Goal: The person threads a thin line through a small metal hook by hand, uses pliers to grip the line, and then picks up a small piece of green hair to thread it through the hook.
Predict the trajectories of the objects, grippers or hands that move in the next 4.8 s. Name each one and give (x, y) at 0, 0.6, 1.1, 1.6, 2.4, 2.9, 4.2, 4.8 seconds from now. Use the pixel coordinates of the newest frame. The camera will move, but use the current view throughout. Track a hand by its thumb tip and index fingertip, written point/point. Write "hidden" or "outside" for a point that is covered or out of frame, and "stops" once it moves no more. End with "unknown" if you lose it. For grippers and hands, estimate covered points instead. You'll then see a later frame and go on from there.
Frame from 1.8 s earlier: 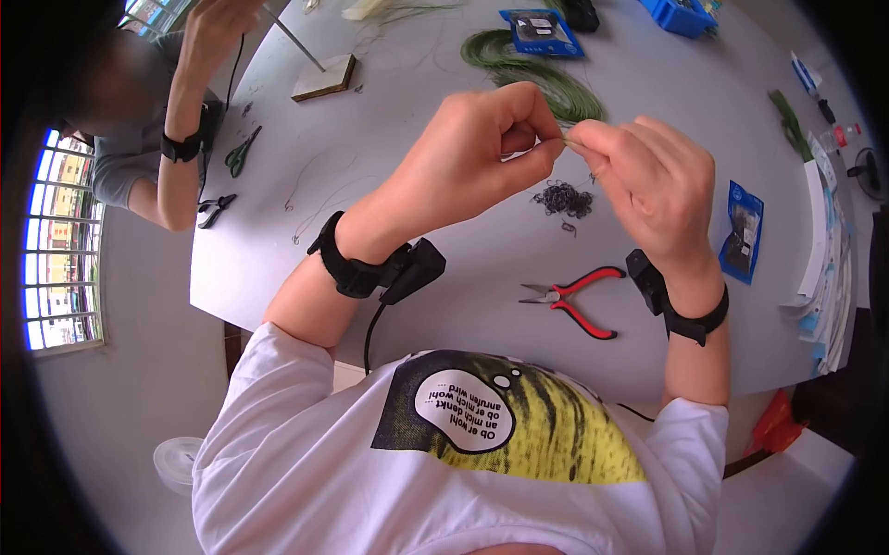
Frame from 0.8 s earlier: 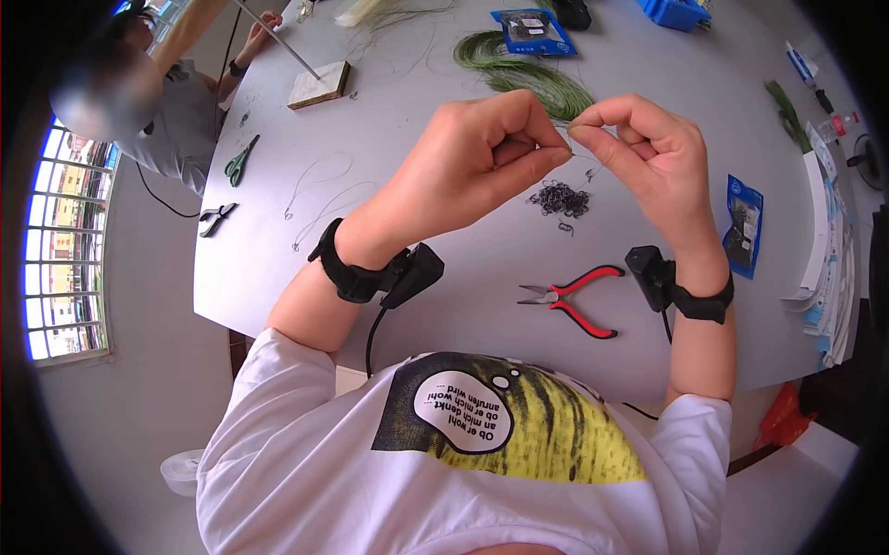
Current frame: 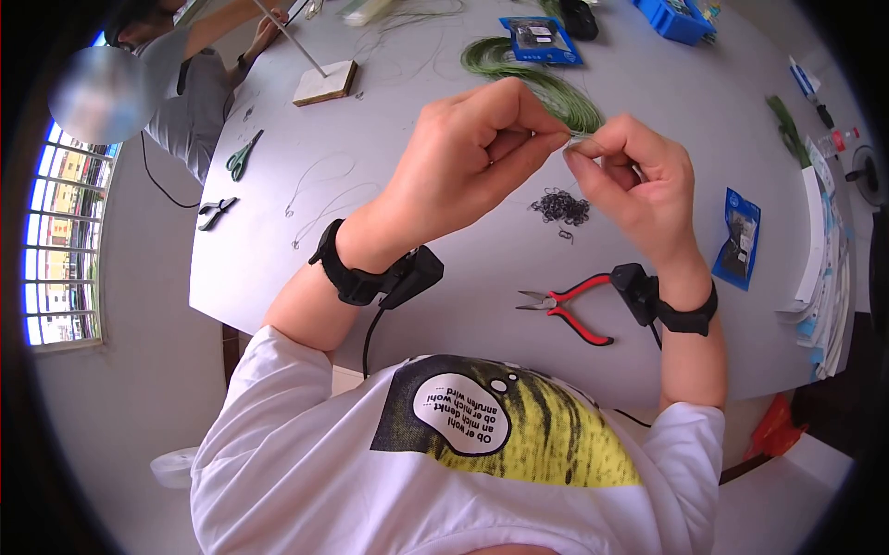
left hand: (548, 139)/(538, 136) (552, 152)/(551, 146) (552, 153)/(552, 148) (540, 136)/(546, 129) (553, 153)/(550, 145) (545, 148)/(550, 142) (554, 162)/(547, 151) (543, 137)/(544, 133)
right hand: (572, 160)/(585, 164) (599, 147)/(607, 145) (579, 136)/(586, 137) (566, 168)/(578, 165) (575, 141)/(583, 141) (584, 154)/(597, 154) (588, 140)/(595, 137) (568, 168)/(582, 164)

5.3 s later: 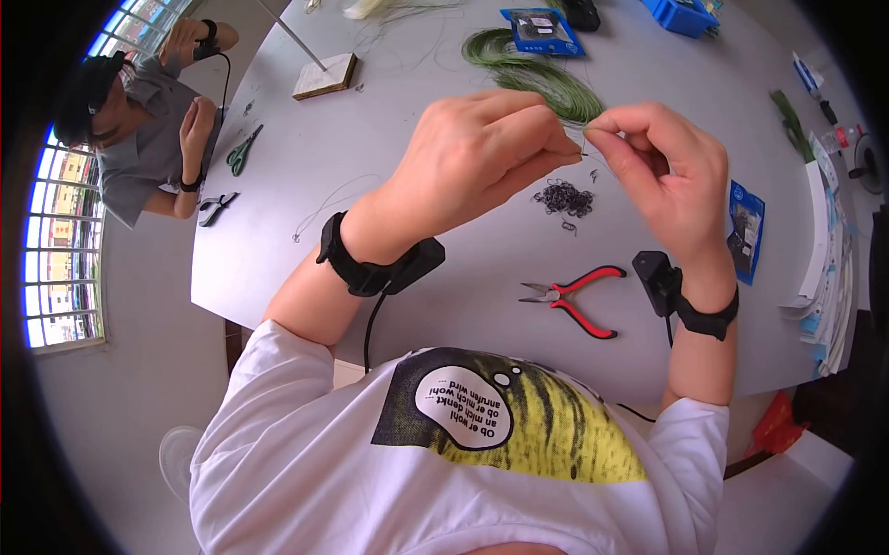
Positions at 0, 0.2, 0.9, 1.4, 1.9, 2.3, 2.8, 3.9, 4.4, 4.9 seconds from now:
red and black pliers: (565, 294) (565, 294) (565, 294) (565, 294) (565, 294) (562, 301) (575, 284) (644, 187) (657, 182) (800, 219)
thin green line: (582, 137) (581, 137) (577, 144) (572, 142) (505, 50) hidden hidden hidden (582, 127) hidden
small metal hook: (585, 155) (586, 156) (587, 160) (587, 163) hidden hidden hidden (584, 132) (604, 126) hidden
left hand: (560, 160)/(554, 147) (561, 159)/(554, 148) (556, 152)/(554, 146) (563, 163)/(553, 154) (490, 49)/(498, 60) (523, 78)/(519, 85) (518, 81)/(511, 80) unknown
right hand: (598, 135)/(606, 133) (587, 130)/(594, 131) (594, 154)/(601, 154) (578, 138)/(584, 144) (570, 205)/(554, 167) (593, 310)/(589, 256) (601, 302)/(592, 270) (652, 217)/(659, 168) (664, 215)/(671, 171) (793, 230)/(805, 208)

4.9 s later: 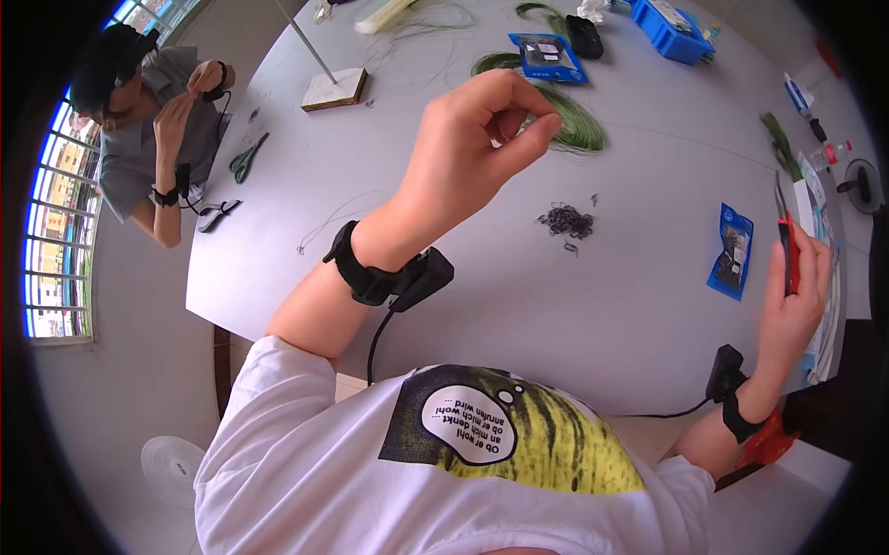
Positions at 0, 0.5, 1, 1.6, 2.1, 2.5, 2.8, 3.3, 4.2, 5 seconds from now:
red and black pliers: (788, 233) (815, 274) (739, 308) (573, 299) stops
thin green line: hidden hidden hidden (611, 160) (598, 154) (598, 159) (598, 160) (598, 163) (592, 160) (598, 165)
left hand: (549, 124)/(538, 122) (543, 120)/(528, 117) (548, 118)/(539, 116) (565, 145)/(567, 138) (567, 155)/(574, 149) (573, 159)/(575, 155) (572, 161)/(570, 157) (577, 168)/(572, 162) (578, 160)/(582, 151) (578, 163)/(578, 162)
right hand: (781, 244)/(792, 223) (811, 278)/(820, 267) (738, 310)/(740, 290) (590, 314)/(589, 279) (606, 169)/(596, 158) (610, 163)/(610, 171) (609, 165)/(610, 172) (607, 168)/(613, 172) (605, 170)/(609, 163) (612, 173)/(621, 166)

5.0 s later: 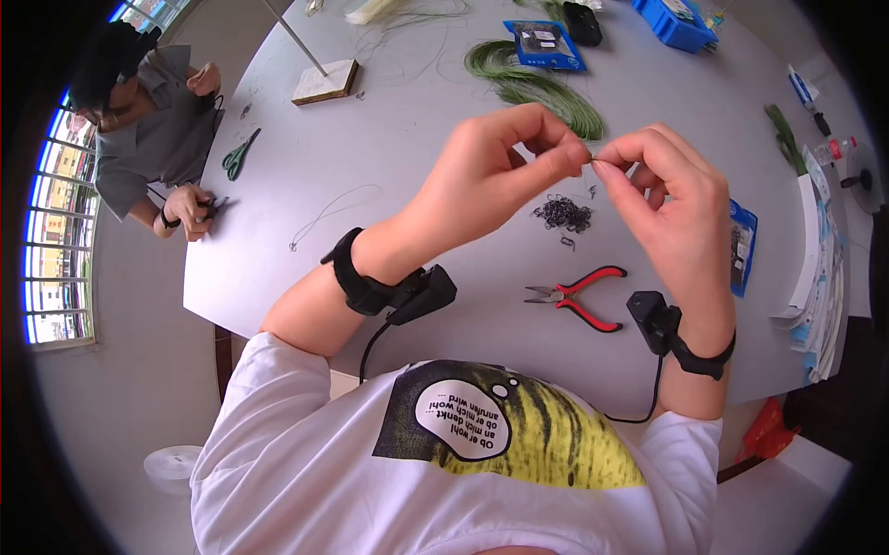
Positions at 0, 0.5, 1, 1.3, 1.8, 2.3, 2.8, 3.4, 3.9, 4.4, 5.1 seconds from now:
thin green line: (593, 160) (591, 144) (595, 149) (589, 150) (587, 151) (588, 156) (580, 157) (584, 160) (571, 170) stops
small metal hook: hidden hidden hidden hidden hidden hidden hidden hidden (581, 171) (571, 192) (570, 174)
left hand: (572, 157)/(572, 155) (553, 141)/(544, 136) (580, 161)/(583, 160) (575, 152)/(573, 152) (571, 152)/(568, 154) (572, 154)/(569, 156) (572, 151)/(565, 154) (575, 156)/(571, 156) (559, 166)/(549, 168) stops
right hand: (608, 168)/(617, 161) (623, 158)/(629, 160) (605, 151)/(609, 160) (600, 156)/(604, 162) (601, 166)/(604, 164) (608, 166)/(613, 163) (598, 193)/(601, 186) (563, 194)/(569, 194) (589, 167)/(594, 170) (575, 196)/(580, 195) (574, 170)/(580, 176)

